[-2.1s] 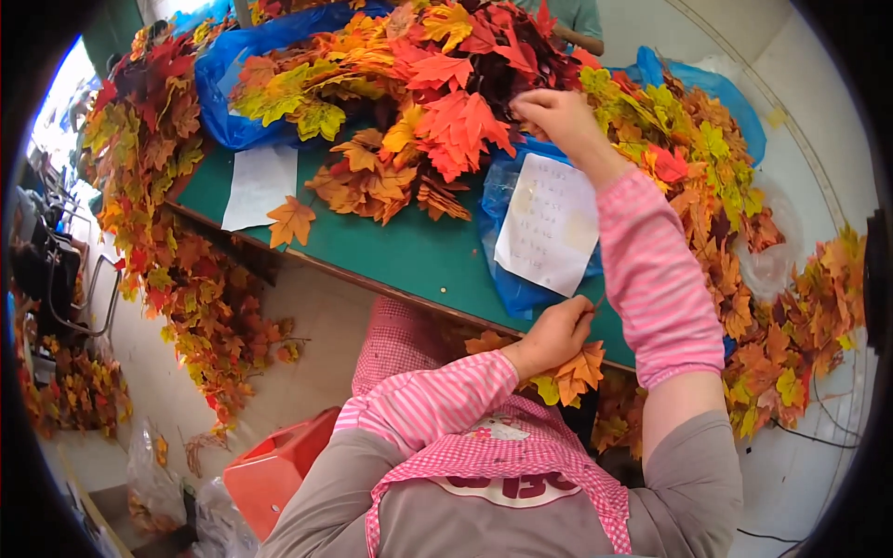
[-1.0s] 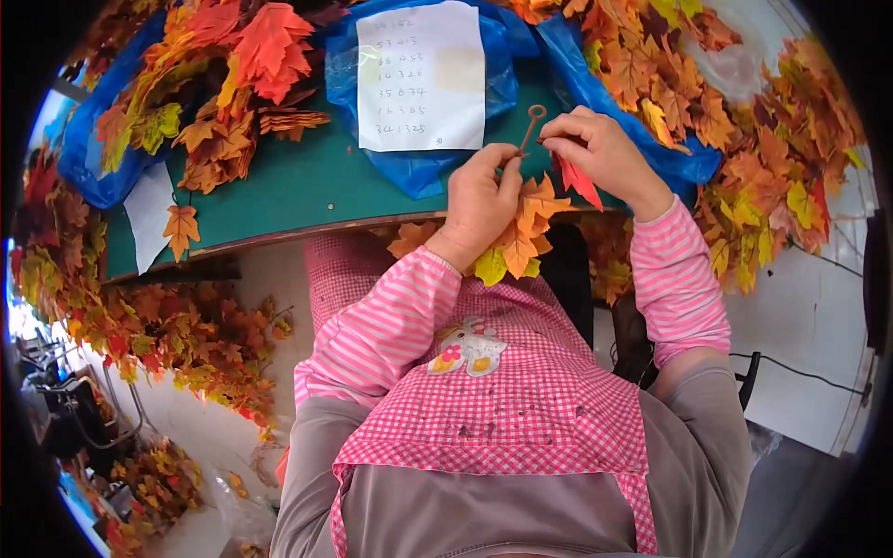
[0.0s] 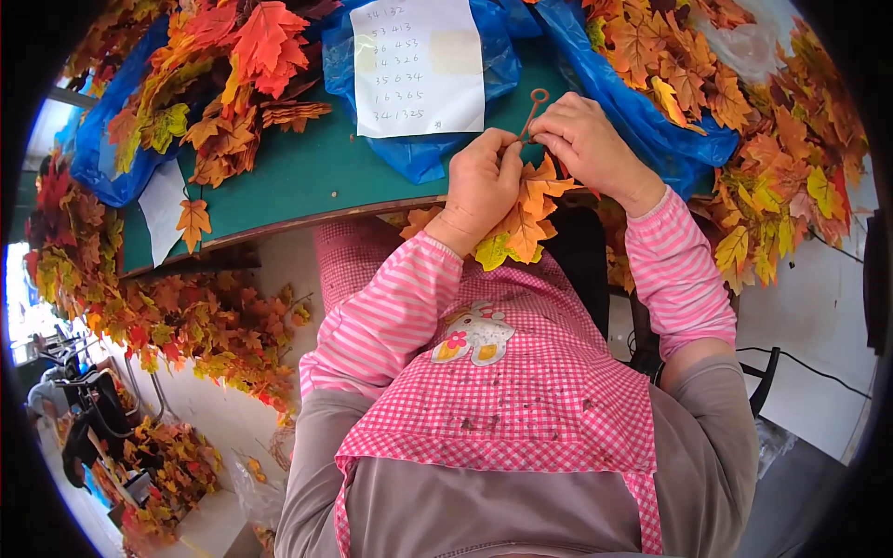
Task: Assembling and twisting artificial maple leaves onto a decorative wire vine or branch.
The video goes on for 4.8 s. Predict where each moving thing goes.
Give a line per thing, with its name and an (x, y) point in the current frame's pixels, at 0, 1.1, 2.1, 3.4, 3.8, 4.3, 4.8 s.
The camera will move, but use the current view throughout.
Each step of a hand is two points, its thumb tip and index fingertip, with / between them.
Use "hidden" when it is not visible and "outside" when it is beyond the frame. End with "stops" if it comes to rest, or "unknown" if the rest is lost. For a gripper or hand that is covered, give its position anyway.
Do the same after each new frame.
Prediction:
artificial maple leaf garland: (519, 220) (187, 205) (371, 293) (201, 354) (202, 349) (388, 282) (649, 267)
red and maroon leaf sprig: (561, 165) (293, 233) (321, 264) (186, 332) (196, 332) (458, 287) (610, 272)
left hand: (517, 148)/(514, 148) (49, 247)/(45, 232) (306, 320)/(314, 297) unknown
right hand: (541, 139)/(537, 137) (451, 251)/(438, 222) (472, 308)/(437, 273) (459, 298)/(452, 289) (474, 252)/(481, 237) (629, 227)/(618, 215) (780, 323)/(783, 301)

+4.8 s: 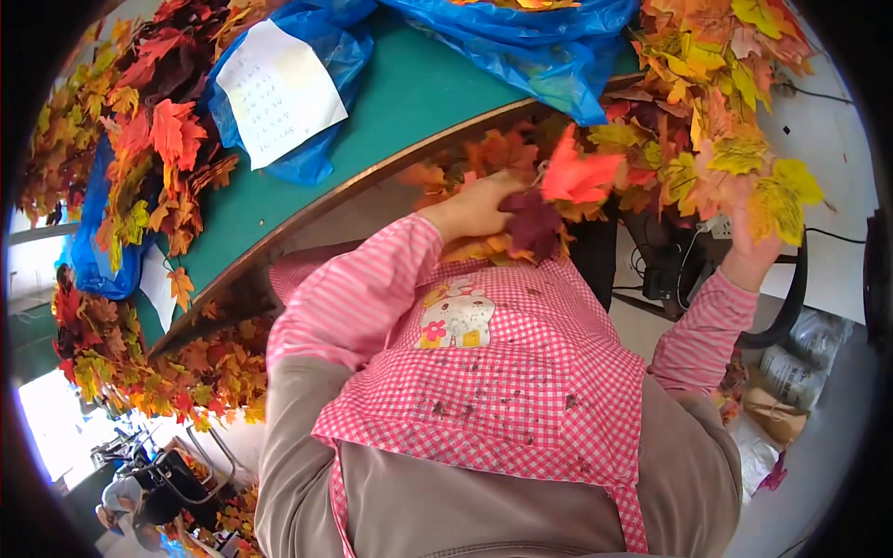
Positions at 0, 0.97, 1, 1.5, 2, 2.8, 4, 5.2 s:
artificial maple leaf garland: (600, 174) (663, 184) (662, 184) (669, 155) (691, 124) (730, 57) outside (659, 121)
left hand: (509, 221)/(523, 193) (348, 197)/(346, 202) (343, 200)/(342, 204) (374, 188)/(378, 188) (431, 180)/(435, 179) (444, 196)/(451, 197) (426, 221)/(425, 222) (429, 221)/(429, 223)

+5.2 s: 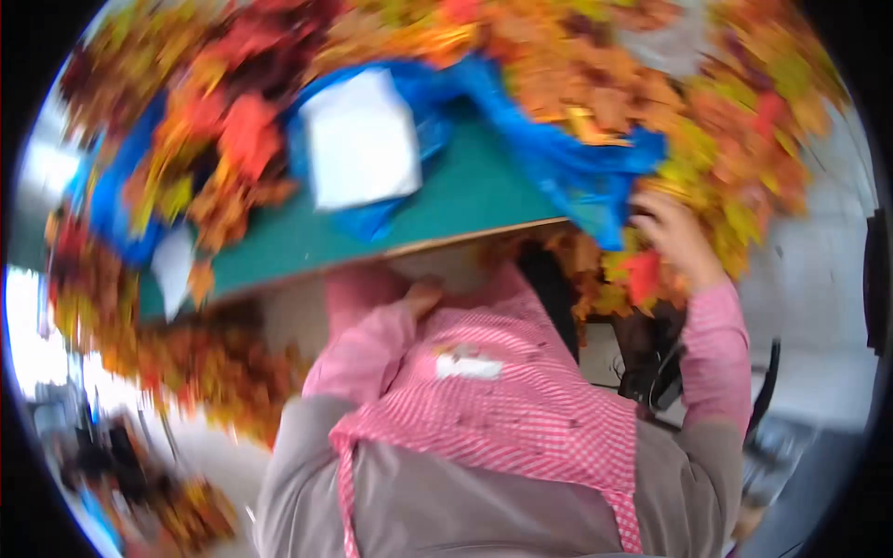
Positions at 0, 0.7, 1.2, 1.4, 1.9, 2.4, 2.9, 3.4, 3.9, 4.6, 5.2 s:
red plastic stool: hidden (337, 493) (337, 493) (337, 493) (337, 493) (337, 493) (337, 493) (337, 493) (337, 493) (348, 481) (356, 488)
left hand: (441, 289)/(439, 290) (470, 323)/(465, 319) (502, 290)/(500, 280) (495, 276)/(491, 261) (502, 316)/(502, 308) (491, 363)/(489, 357) (466, 372)/(462, 369) (470, 311)/(469, 299) (329, 346)/(317, 339) (382, 406)/(383, 408) (390, 454)/(384, 462)
right hand: (643, 219)/(639, 201) (511, 205)/(502, 191) (398, 228)/(396, 218) (370, 226)/(376, 215) (419, 291)/(415, 285) (487, 355)/(484, 344) (482, 357)/(472, 345) (538, 294)/(537, 285) (463, 302)/(456, 297) (283, 261)/(273, 259) (285, 250)/(271, 234)

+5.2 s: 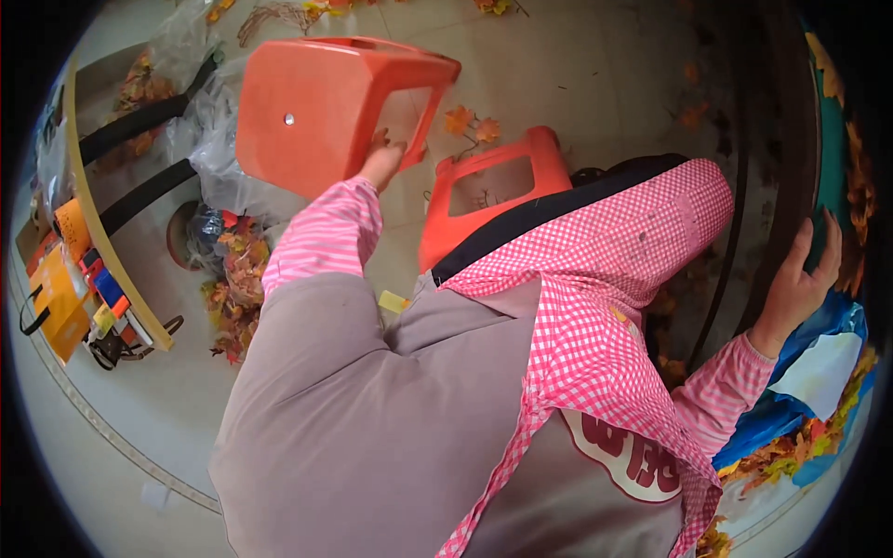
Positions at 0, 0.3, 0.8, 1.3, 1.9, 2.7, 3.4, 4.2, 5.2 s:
red plastic stool: (335, 114) (328, 103) (328, 103) (324, 96) (330, 97) (336, 98) (275, 109) (269, 78) (361, 151)
bare brown wire vine: (275, 20) (275, 20) (275, 20) (275, 20) (275, 20) (275, 20) (275, 20) (275, 20) (376, 34)
clear plastic bag: (223, 146) (223, 146) (223, 146) (223, 146) (223, 146) (223, 146) (223, 146) (254, 157) (240, 134)
left hand: (403, 145)/(384, 132) (422, 200)/(423, 199) (442, 210)/(445, 211) (415, 119)/(398, 84) unknown
right hand: (808, 221)/(827, 210) (806, 218)/(826, 207) (801, 214)/(829, 205) (795, 215)/(824, 206) (799, 212)/(824, 205) (797, 225)/(823, 218) (799, 229)/(826, 224) (802, 245)/(830, 240) (801, 212)/(828, 209)

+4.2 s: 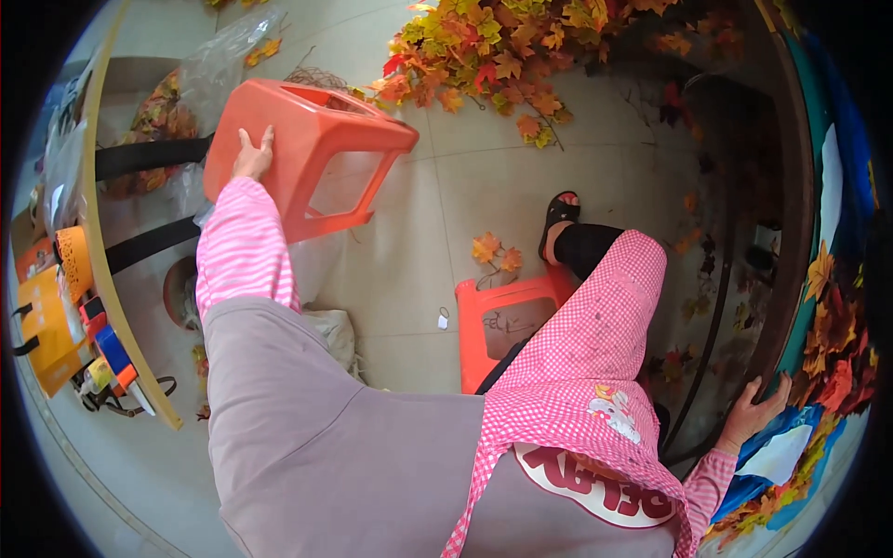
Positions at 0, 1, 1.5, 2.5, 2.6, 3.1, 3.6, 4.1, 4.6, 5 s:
red plastic stool: (304, 160) (404, 291) (370, 251) (423, 270) (395, 257) (416, 197) (445, 196) (458, 201) (463, 194) (462, 191)
bare brown wire vine: (318, 78) (444, 173) (442, 191) (536, 157) (521, 140) stops
clear plastic bag: (286, 251) (302, 238) (264, 251) (289, 268) (280, 256) (309, 235) stops
left hand: (271, 129)/(237, 131) (433, 328)/(382, 284) (384, 265)/(331, 227) (438, 305)/(412, 236) (411, 289)/(372, 226) (419, 198)/(395, 154) (452, 192)/(436, 148) (454, 187)/(436, 144) (461, 172)/(439, 136) (466, 173)/(444, 140)
right hand: (764, 379)/(786, 373) (766, 358)/(788, 353) (765, 359)/(787, 355) (765, 358)/(787, 354) (764, 360)/(786, 356) (759, 364)/(783, 359) stops

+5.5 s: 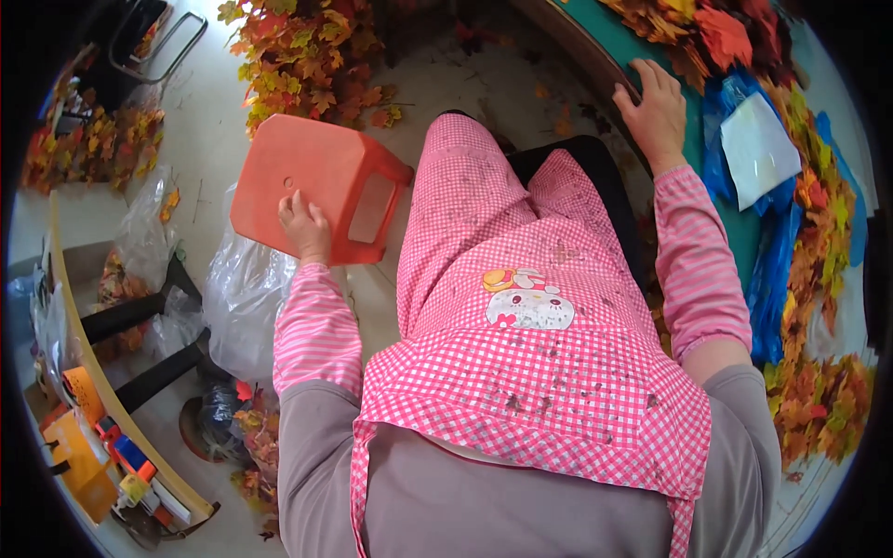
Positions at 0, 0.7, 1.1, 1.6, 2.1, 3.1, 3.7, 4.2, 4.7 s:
bare brown wire vine: (369, 145) (369, 145) (515, 153) (456, 90) (515, 144) (488, 184) (514, 191) (536, 217) (517, 168)
left hand: (313, 203)/(294, 189) (474, 107)/(456, 88) (526, 149)/(500, 126) (461, 83)/(455, 86) (504, 117)/(504, 120) (189, 94)/(198, 93) (296, 123)/(265, 92) (512, 179)/(553, 141) (516, 160)/(524, 145)
right hand: (621, 85)/(635, 60) (614, 86)/(628, 61) (613, 91)/(627, 65) (622, 99)/(638, 70) (570, 130)/(587, 71) (788, 332)/(786, 323) (698, 268)/(685, 252) (637, 303)/(646, 300) (597, 175)/(586, 167)

